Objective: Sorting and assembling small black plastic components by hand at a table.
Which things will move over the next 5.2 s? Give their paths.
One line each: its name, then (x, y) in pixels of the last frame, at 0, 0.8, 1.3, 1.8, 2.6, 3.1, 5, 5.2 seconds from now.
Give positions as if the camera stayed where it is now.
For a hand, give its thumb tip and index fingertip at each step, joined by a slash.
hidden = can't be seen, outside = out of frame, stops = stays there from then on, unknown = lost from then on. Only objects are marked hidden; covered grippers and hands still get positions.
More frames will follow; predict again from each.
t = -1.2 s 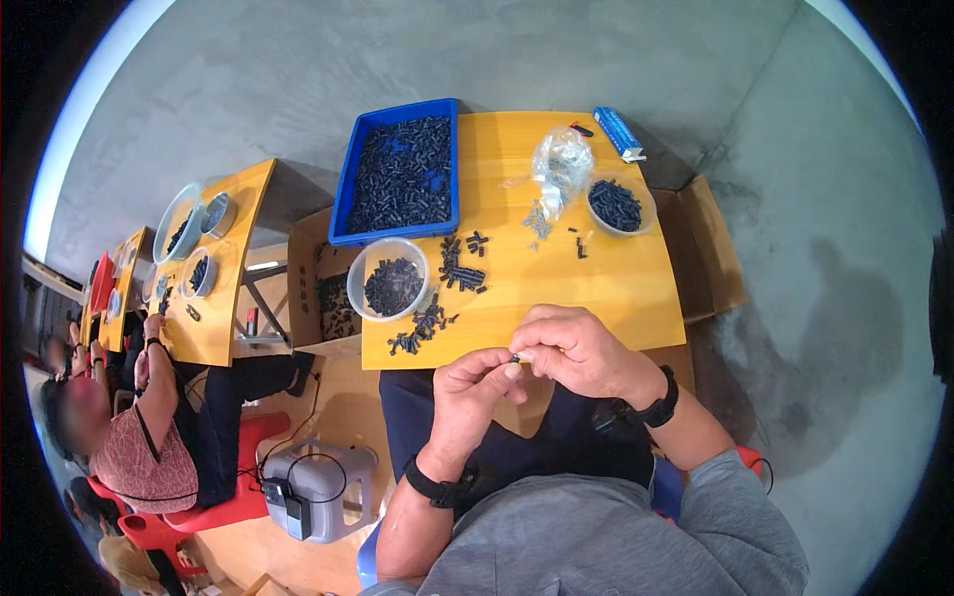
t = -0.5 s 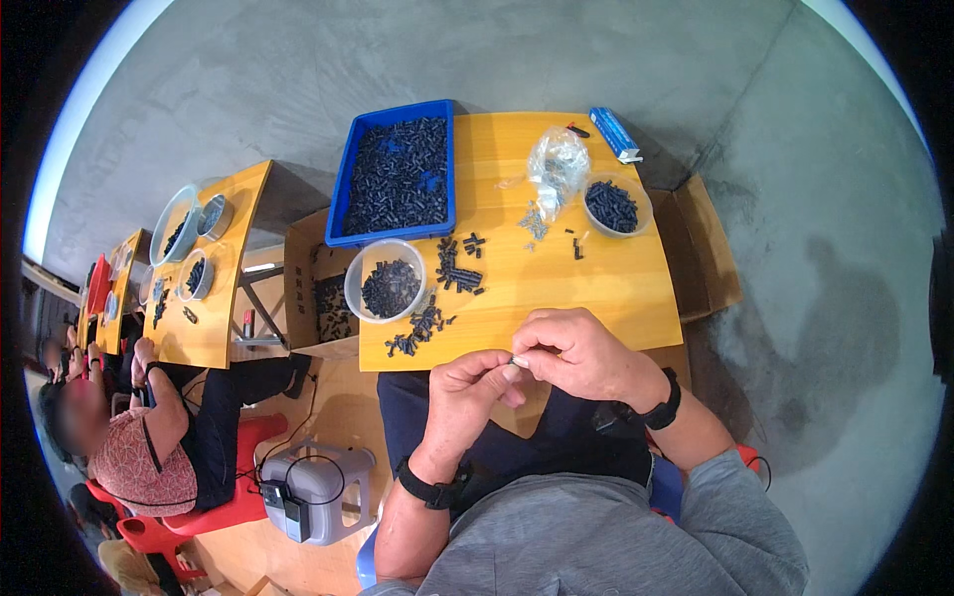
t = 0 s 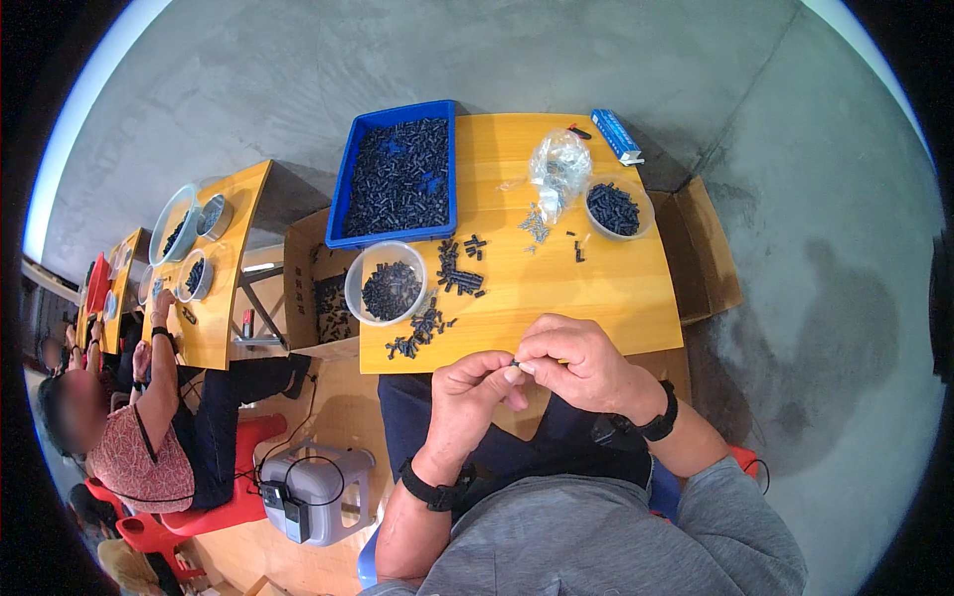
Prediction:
small black plastic insert: (581, 261) (581, 261) (581, 261) (582, 260) (531, 317) (512, 341) (518, 345) (519, 337)
right hand: (530, 364)/(526, 362) (533, 369)/(525, 366) (593, 268)/(592, 264) (583, 269)/(588, 269) (539, 327)/(534, 324) (527, 346)/(520, 342) (534, 353)/(523, 350) (542, 332)/(531, 339)

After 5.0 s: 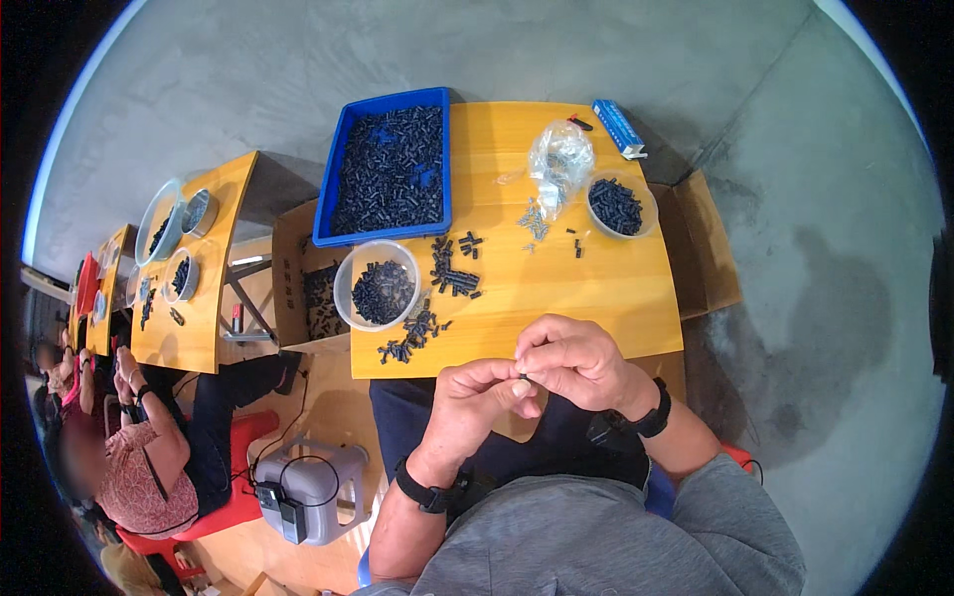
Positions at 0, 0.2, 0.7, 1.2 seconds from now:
right hand: (536, 371)/(525, 368) (545, 349)/(533, 354) (534, 337)/(526, 400) (515, 363)/(526, 413)

